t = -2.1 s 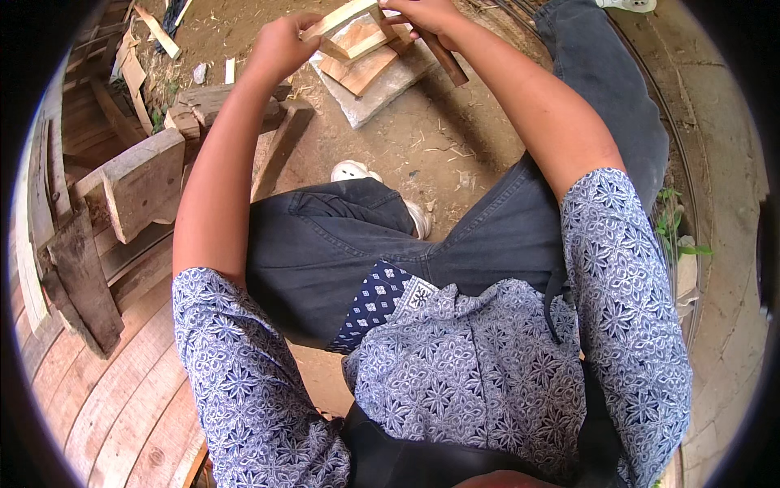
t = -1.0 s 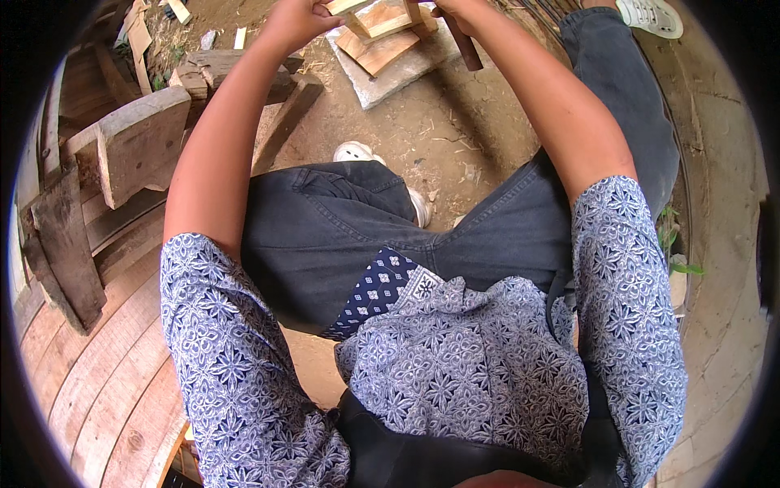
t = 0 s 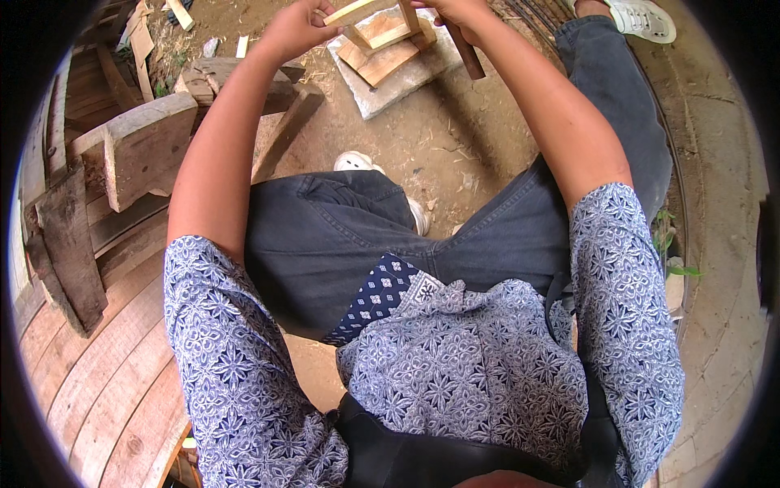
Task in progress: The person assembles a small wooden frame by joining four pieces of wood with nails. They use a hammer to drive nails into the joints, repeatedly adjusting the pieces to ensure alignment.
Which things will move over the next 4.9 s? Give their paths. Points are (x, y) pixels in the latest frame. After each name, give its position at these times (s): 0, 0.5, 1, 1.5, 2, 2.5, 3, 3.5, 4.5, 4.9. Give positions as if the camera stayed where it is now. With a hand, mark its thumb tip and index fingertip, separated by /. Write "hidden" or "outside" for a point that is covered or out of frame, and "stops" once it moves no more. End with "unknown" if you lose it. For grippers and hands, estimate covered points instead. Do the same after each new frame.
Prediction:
small wooden frame: (375, 22) (378, 20) (378, 19) (378, 19) (378, 20) (380, 19) (378, 19) (378, 19) (379, 20) (395, 34)
claw hammer with wooden handle: (458, 37) (461, 35) (462, 40) (458, 41) (458, 41) (456, 39) (452, 38) (453, 38) (451, 29) (458, 13)
left hand: (332, 31)/(322, 20) (346, 32)/(338, 12) (350, 16)/(339, 7) (353, 20)/(337, 5) (353, 23)/(339, 5) (354, 26)/(341, 6) (339, 27)/(339, 8) (336, 29)/(336, 10) (346, 24)/(337, 7) (349, 15)/(354, 9)

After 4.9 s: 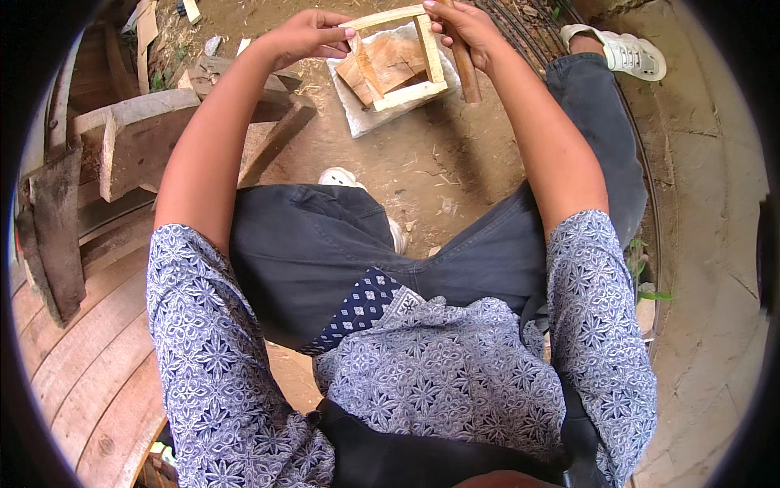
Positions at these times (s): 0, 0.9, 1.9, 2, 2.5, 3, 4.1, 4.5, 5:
small wooden frame: (395, 57) (394, 36) (380, 40) (379, 41) (378, 41) (379, 41) (385, 40) (388, 41) (397, 42)
claw hammer with wooden handle: (458, 43) (468, 29) (454, 44) (453, 46) (451, 49) (450, 51) (451, 53) (448, 46) (490, 84)
left hand: (355, 33)/(360, 27) (344, 10)/(358, 1) (348, 48)/(344, 32) (346, 49)/(345, 30) (347, 50)/(346, 29) (348, 49)/(346, 28) (361, 40)/(364, 16) (365, 36)/(368, 35) (368, 46)/(374, 40)
right hand: (425, 8)/(423, 11) outside (416, 16)/(417, 17) (412, 15)/(416, 18) (408, 14)/(415, 19) (411, 15)/(417, 20) (412, 16)/(419, 19) (414, 15)/(420, 18) (472, 88)/(487, 87)

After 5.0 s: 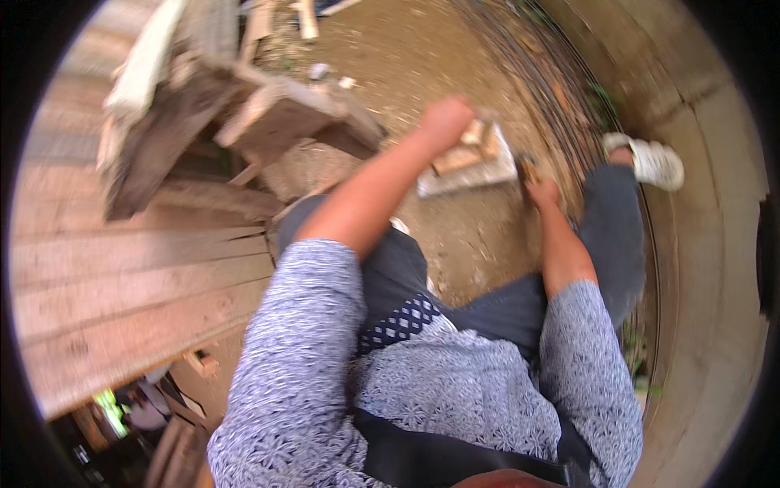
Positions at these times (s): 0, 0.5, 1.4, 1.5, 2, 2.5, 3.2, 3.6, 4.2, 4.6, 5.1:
small wooden frame: (473, 128) (457, 147) (462, 133) (466, 132) (470, 135) (473, 131) (485, 131) (485, 133) (480, 136) (476, 135) (482, 133)
claw hammer with wooden handle: (534, 181) (548, 124) (515, 218) stops
left hand: (450, 125)/(456, 121) (466, 136)/(465, 132) (436, 119)/(447, 118) (442, 116)/(453, 116) (459, 126)/(453, 125) (460, 124)/(456, 123) (474, 120)/(470, 120) (478, 122)/(478, 122) (479, 126)/(475, 117) (483, 120)/(480, 113) (481, 118)/(485, 114)
right hand: (518, 181)/(529, 183) (541, 102)/(547, 103) (595, 99)/(594, 93) (669, 141)/(663, 131) (569, 257)/(569, 264) (566, 251)/(567, 258) (655, 185)/(653, 179) (510, 115)/(507, 111) (490, 115)/(491, 107) (492, 116)/(491, 110) (496, 118)/(493, 112)

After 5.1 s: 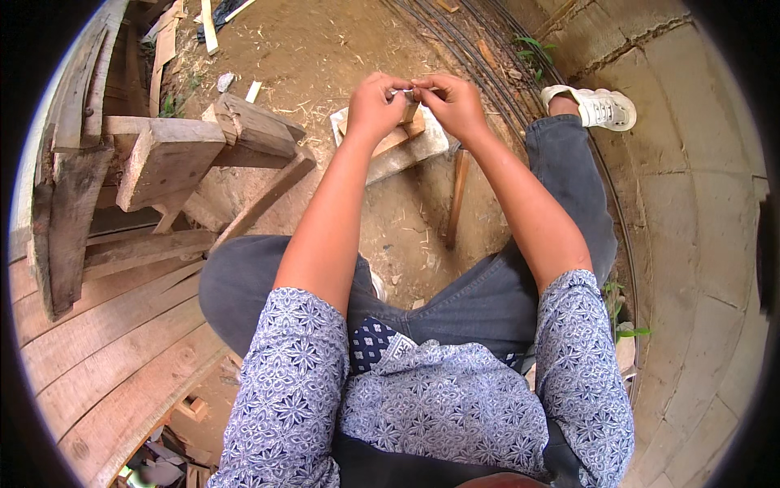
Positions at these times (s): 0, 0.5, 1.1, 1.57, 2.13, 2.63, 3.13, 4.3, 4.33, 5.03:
claw hammer with wooden handle: (458, 193) (458, 193) (458, 193) (474, 174) (441, 94) (446, 97) (450, 99) (483, 112) (490, 123) (488, 138)
left hand: (403, 93)/(407, 87) (410, 95)/(409, 89) (419, 96)/(413, 93) (412, 96)/(408, 93) (408, 93)/(406, 89) (408, 93)/(406, 84) (404, 92)/(404, 84) (410, 96)/(405, 89) stops
right hand: (420, 90)/(416, 83) (417, 91)/(415, 84) (465, 120)/(473, 126) (456, 172)/(471, 176) (403, 85)/(425, 77) (406, 81)/(425, 70) (404, 82)/(425, 67) (441, 76)/(450, 85) (450, 80)/(456, 88) (463, 115)/(463, 110)

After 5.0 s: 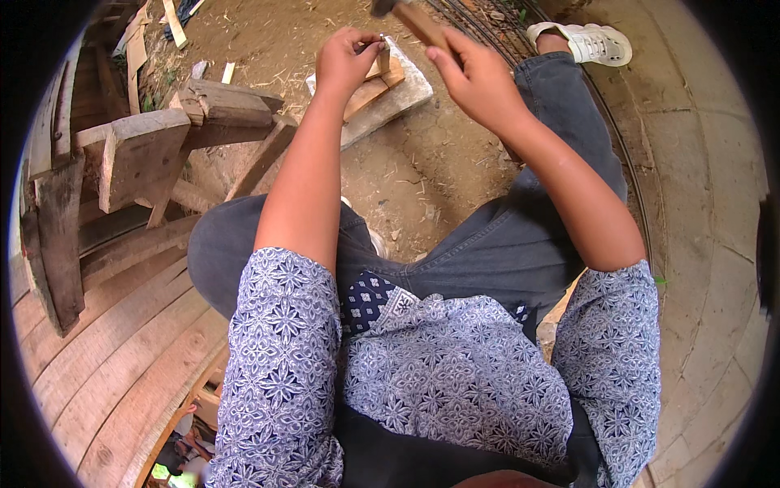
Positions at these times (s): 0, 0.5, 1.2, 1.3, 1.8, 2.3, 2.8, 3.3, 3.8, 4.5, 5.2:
claw hammer with wooden handle: (447, 59) (447, 58) (442, 66) (439, 58) (437, 37) (432, 68) (430, 55) (424, 70) (425, 48) (427, 74) (418, 72)
right hand: (433, 52)/(434, 48) (427, 54)/(428, 38) (427, 66)/(430, 59) (428, 62)/(430, 48) (426, 43)/(427, 24) (422, 69)/(424, 46) (422, 57)/(423, 44) (419, 73)/(419, 37) (414, 59)/(419, 14) (417, 72)/(421, 38) (408, 73)/(412, 39)

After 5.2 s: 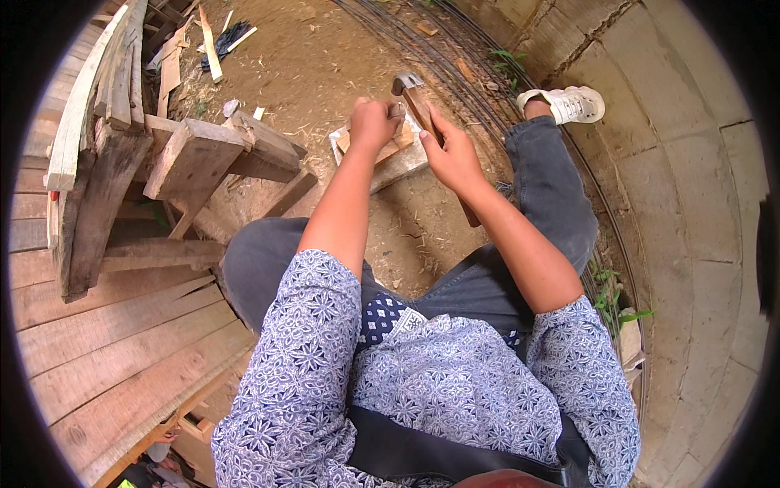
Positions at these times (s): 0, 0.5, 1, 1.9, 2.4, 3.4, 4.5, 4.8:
claw hammer with wooden handle: (433, 134) (437, 142) (437, 125) (437, 139) (434, 120) (437, 147) (444, 135) (448, 78)
right hand: (423, 136)/(427, 108) (429, 133)/(434, 103) (430, 129)/(437, 93) (429, 134)/(431, 98) (422, 130)/(430, 88) (428, 142)/(432, 109) (433, 119)/(442, 84) (425, 94)/(448, 52)

